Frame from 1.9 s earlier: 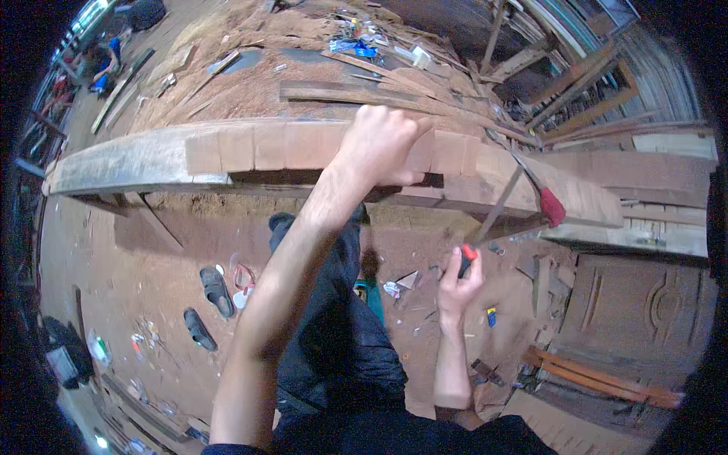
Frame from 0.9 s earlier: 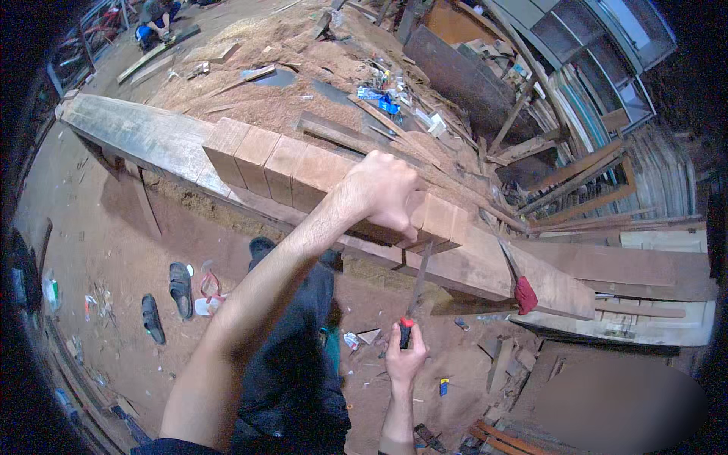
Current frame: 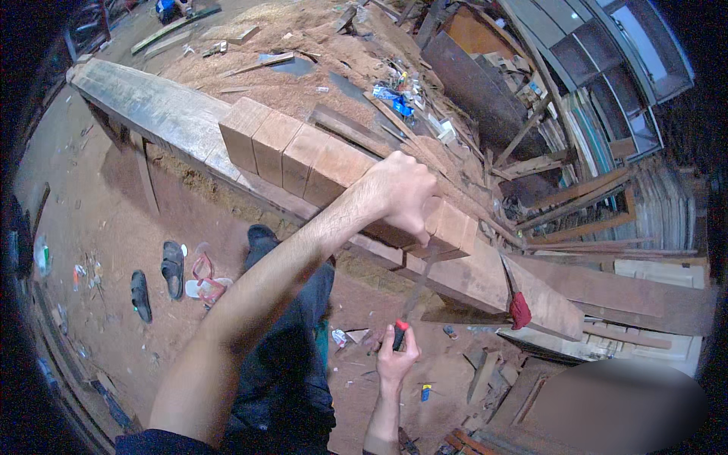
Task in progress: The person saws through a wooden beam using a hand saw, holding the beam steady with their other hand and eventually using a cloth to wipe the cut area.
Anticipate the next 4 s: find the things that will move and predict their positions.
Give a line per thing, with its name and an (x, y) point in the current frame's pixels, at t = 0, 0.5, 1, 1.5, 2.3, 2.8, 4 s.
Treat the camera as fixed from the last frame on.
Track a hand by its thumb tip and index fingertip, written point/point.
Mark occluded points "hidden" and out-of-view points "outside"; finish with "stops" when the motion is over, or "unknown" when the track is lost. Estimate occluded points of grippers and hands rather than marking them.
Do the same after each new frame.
metal file with red and black handle: (413, 298) (442, 313) (446, 310) (439, 307) (432, 302) stops
right hand: (390, 327)/(391, 326) (409, 341)/(415, 326) (414, 339)/(427, 325) (409, 338)/(422, 325) (404, 336)/(413, 324) stops

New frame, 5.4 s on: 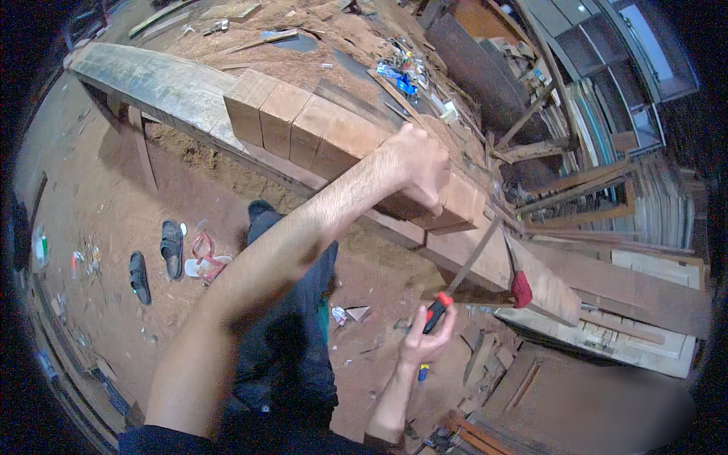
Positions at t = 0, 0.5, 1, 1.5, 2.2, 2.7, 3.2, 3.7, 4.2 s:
short wooden beam with saw cuts: (355, 143) (354, 144) (349, 161) stops
metal file with red and black handle: (461, 276) (483, 226) (475, 213) (476, 199) (486, 231) (475, 223) (478, 264) (479, 211) (478, 216)
left hand: (428, 210)/(420, 176) (426, 203)/(421, 177) (434, 206)/(425, 178) (436, 211)/(427, 176) (435, 204)/(425, 181) (433, 214)/(429, 172) (529, 235)/(527, 202) (523, 386)/(539, 373) (513, 373)/(529, 361)
right hand: (426, 306)/(439, 296) (469, 258)/(493, 236) (468, 251)/(483, 221) (469, 240)/(483, 208) (472, 266)/(490, 241) (466, 259)/(485, 230) (467, 263)/(479, 241) (470, 251)/(482, 227) (467, 256)/(482, 227)

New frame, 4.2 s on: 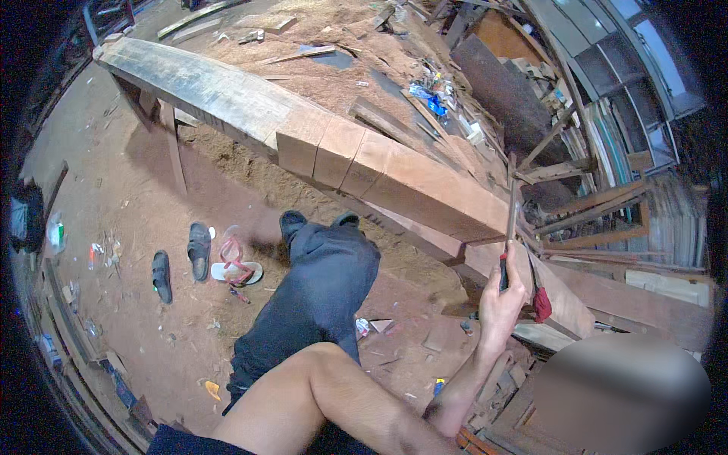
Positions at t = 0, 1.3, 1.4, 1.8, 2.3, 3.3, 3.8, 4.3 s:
metal file with red and black handle: (510, 234) (501, 279) (502, 278) (506, 237) (507, 242) (506, 241) (506, 226) (507, 222)
left hand: (538, 372)/(551, 361) (496, 271)/(505, 251) (508, 240)/(514, 191) (463, 230)/(462, 190) (467, 226)/(476, 188) (465, 231)/(462, 196) (465, 230)/(461, 193) (466, 231)/(466, 189)

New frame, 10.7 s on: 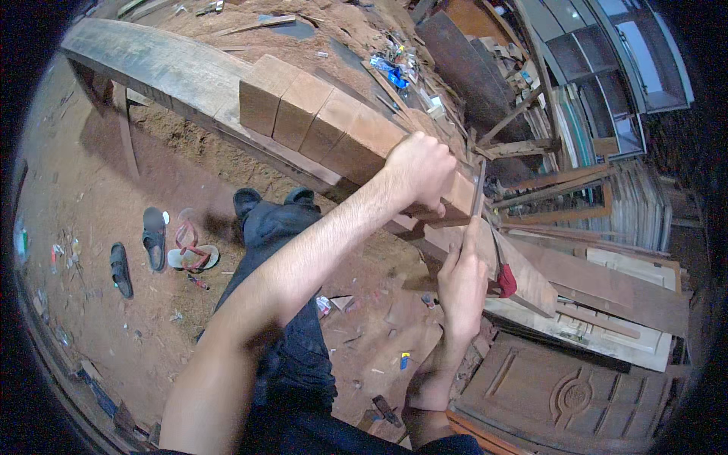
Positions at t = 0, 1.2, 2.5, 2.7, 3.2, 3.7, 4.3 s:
metal file with red and black handle: (475, 209) (475, 216) (475, 201) (468, 251) (463, 256) (468, 245) (465, 261)
right hand: (457, 254)/(478, 224) (452, 259)/(476, 232) (457, 241)/(479, 209) (446, 290)/(473, 257) (442, 297)/(466, 263) (444, 290)/(470, 254) (443, 305)/(467, 271)

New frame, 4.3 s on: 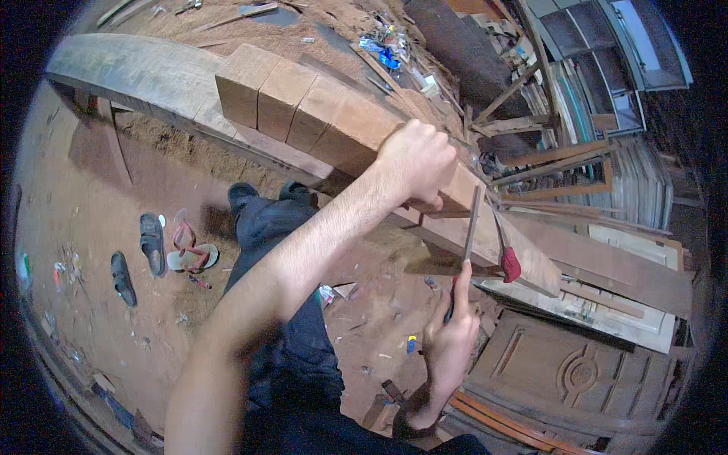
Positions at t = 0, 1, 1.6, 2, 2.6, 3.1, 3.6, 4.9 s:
metal file with red and black handle: (468, 250) (470, 251) (476, 230) (466, 249) (472, 234) (474, 226) (476, 215) (471, 235)
left hand: (435, 206)/(423, 162) (435, 202)/(429, 154) (434, 202)/(427, 152) (433, 201)/(429, 151) (431, 204)/(443, 149) (432, 201)/(433, 148) (434, 201)/(441, 146) (433, 203)/(439, 150)
right hand: (447, 297)/(470, 260) (452, 287)/(473, 255) (460, 268)/(482, 231) (444, 293)/(470, 257) (451, 279)/(476, 240) (452, 266)/(480, 230) (456, 260)/(483, 223) (446, 284)/(473, 243)

